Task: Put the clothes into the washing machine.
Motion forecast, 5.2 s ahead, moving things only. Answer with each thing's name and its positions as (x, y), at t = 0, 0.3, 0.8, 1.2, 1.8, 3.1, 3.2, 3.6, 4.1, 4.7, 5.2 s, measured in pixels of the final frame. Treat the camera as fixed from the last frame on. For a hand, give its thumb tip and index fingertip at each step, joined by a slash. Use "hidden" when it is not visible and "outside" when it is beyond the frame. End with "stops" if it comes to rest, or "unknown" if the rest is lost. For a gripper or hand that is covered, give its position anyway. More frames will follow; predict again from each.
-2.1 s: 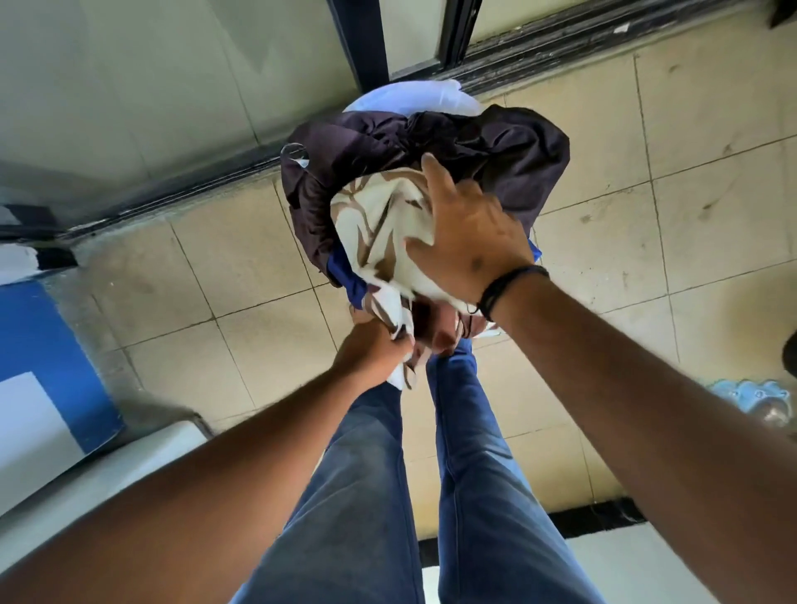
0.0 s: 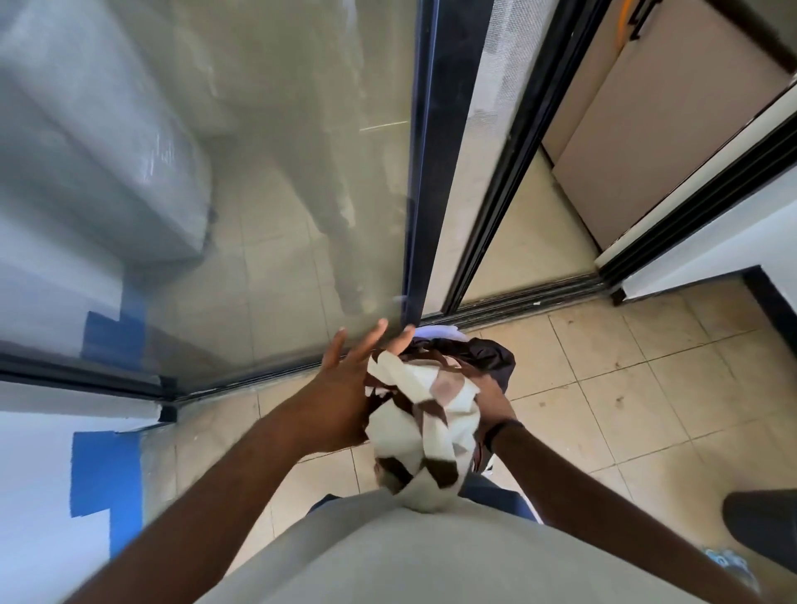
brown and cream patterned cloth: (421, 421) (403, 427) (436, 436) (422, 428) (402, 416) (381, 382) (368, 394) (385, 384) (336, 429) outside hidden
left hand: (403, 416)/(426, 353) (352, 379)/(385, 324) (422, 376)/(427, 362) unknown
right hand: (440, 392)/(443, 364) (445, 375)/(419, 345) (446, 409)/(422, 391) unknown

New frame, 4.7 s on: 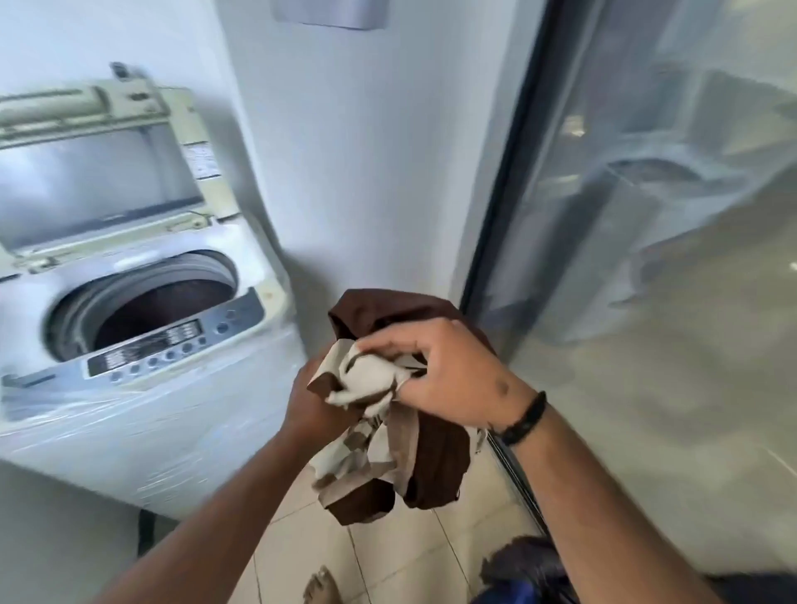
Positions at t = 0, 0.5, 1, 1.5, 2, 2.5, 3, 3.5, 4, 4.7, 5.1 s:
brown and cream patterned cloth: (392, 417) (178, 261) (97, 163) (115, 252) (188, 351) (182, 342) (182, 342) (173, 347) (171, 328) (171, 328) hidden
left hand: (387, 409)/(371, 371) (151, 236)/(134, 229) (44, 126)/(17, 88) (79, 236)/(80, 229) (164, 343)/(164, 349) (155, 324)/(145, 318) (152, 358)/(156, 341) (158, 377)/(167, 381) (147, 308)/(148, 305) (295, 308)/(303, 299) (435, 434)/(448, 393)
right hand: (400, 383)/(370, 345) (211, 243)/(272, 199) (136, 187)/(130, 135) (146, 255)/(136, 231) (196, 352)/(196, 342) (201, 349)/(201, 339) (189, 374)/(177, 376) (181, 358)/(179, 344) (170, 298)/(176, 296) (342, 317)/(346, 310) (498, 492)/(513, 482)

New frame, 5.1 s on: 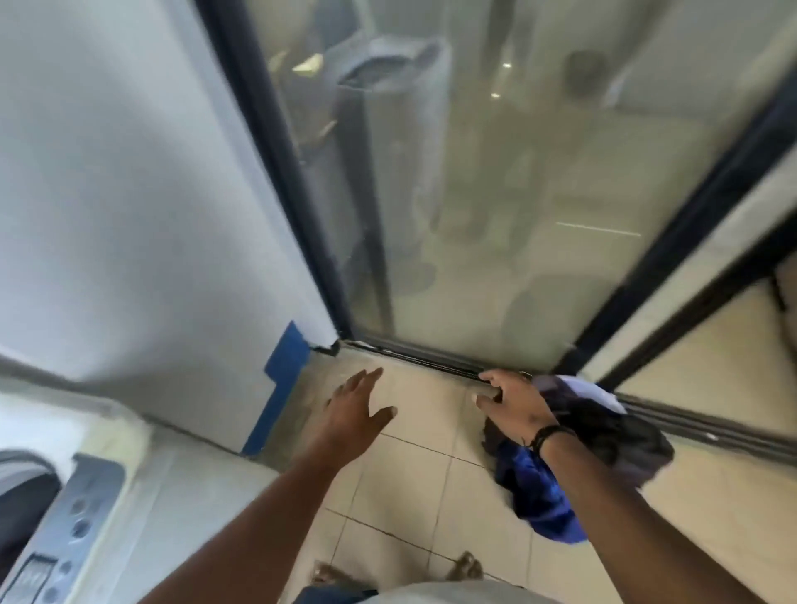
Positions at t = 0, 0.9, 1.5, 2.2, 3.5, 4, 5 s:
dark purplish-brown cloth: (604, 436) (604, 436) (604, 436) (597, 427) (607, 391) (614, 380) (570, 370)
left hand: (390, 405)/(372, 365) (579, 422)/(576, 402) (595, 449)/(582, 442) (584, 468)/(588, 473) (576, 401)/(590, 400) (610, 386)/(618, 375) (543, 319)/(578, 306)
right hand: (467, 400)/(468, 382) (651, 474)/(664, 471) (609, 470)/(614, 461) (598, 471)/(597, 463) (616, 417)/(609, 410) (665, 361)/(646, 347) (618, 371)/(600, 347)

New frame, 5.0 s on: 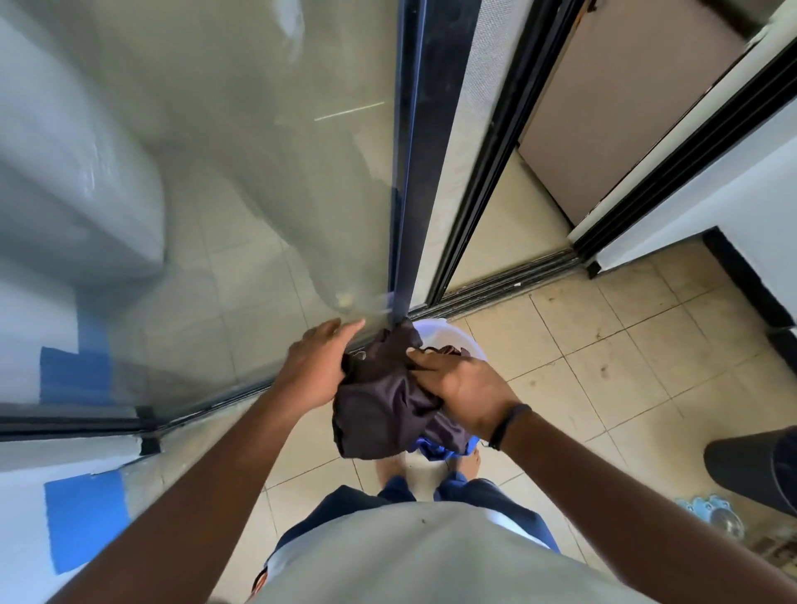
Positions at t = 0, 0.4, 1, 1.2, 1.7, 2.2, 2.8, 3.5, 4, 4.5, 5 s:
dark purplish-brown cloth: (389, 401) (420, 419) (476, 418) (478, 429) (479, 402) (481, 385) (474, 388) (486, 383) (449, 422) (494, 463) (453, 420)
left hand: (330, 365)/(358, 321) (410, 361)/(404, 363) (457, 387)/(473, 377) (465, 402)/(464, 354) (413, 382)/(394, 368) (426, 353)/(442, 342) (424, 387)/(404, 309) (430, 361)/(418, 367) (442, 389)/(460, 359) (506, 427)/(507, 443) (433, 388)/(451, 363)
right hand: (431, 389)/(402, 370) (442, 412)/(422, 401) (460, 391)/(447, 318) (465, 373)/(453, 344) (546, 353)/(543, 294) (517, 376)/(511, 298) (514, 343)/(510, 319) (504, 358)/(477, 307) (457, 403)/(433, 357) (451, 339)/(476, 331) (471, 362)/(470, 359)

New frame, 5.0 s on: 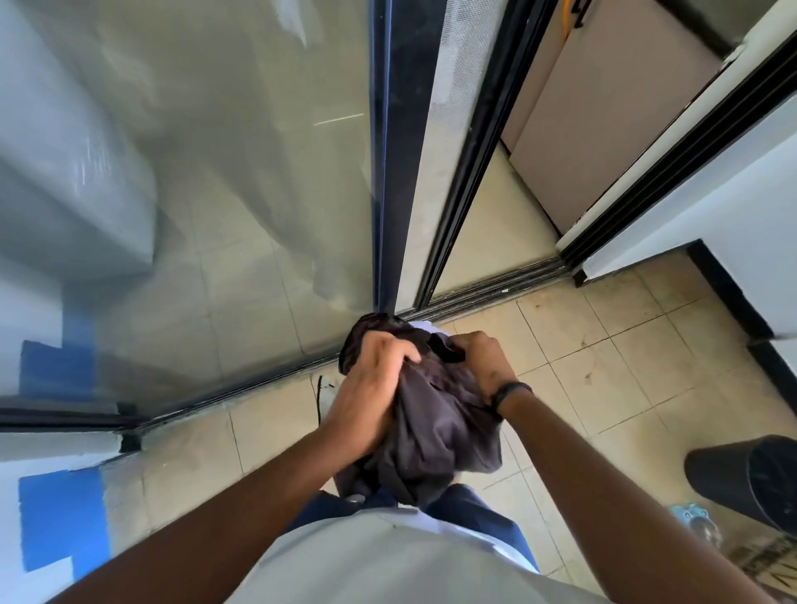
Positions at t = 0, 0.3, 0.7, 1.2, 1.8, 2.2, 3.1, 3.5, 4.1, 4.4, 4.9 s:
dark purplish-brown cloth: (423, 417) (400, 416) (390, 417) (399, 437) outside outside hidden hidden hidden hidden hidden
left hand: (402, 384)/(419, 359) (412, 360)/(403, 303) (396, 335)/(387, 334) (356, 385)/(356, 398) outside outside unknown
right hand: (444, 360)/(444, 358) (457, 393)/(418, 384) (427, 377)/(420, 372) (400, 356)/(391, 347) outside outside unknown

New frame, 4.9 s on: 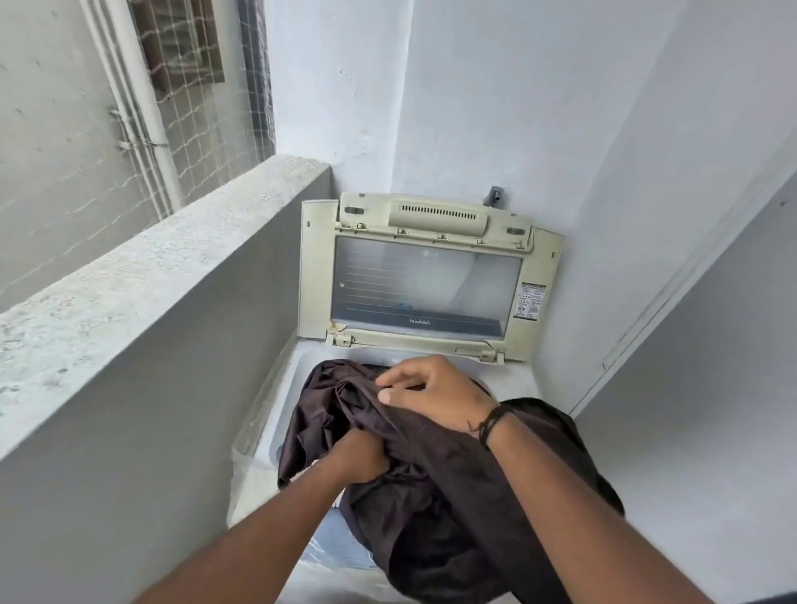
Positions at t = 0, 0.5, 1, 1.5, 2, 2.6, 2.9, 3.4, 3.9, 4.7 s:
dark purplish-brown cloth: (436, 479) (448, 474) (418, 455) (418, 447) (408, 422) (416, 415) (412, 424) (407, 424) (404, 434) (403, 441)
left hand: (395, 449)/(391, 448) (426, 451)/(415, 388) (349, 383)/(360, 370) (393, 434)/(391, 416) (364, 465)/(355, 433) (399, 384)/(379, 366) (390, 440)/(380, 402) (395, 483)/(392, 430) (387, 451)/(382, 430) (382, 492)/(385, 444)
right hand: (379, 394)/(377, 381) (452, 470)/(466, 468) (400, 365)/(396, 362) (409, 505)/(417, 494) (367, 466)/(374, 434) (419, 399)/(436, 380) (397, 464)/(394, 414) (393, 462)/(394, 437) (416, 509)/(411, 448) (385, 443)/(384, 426)

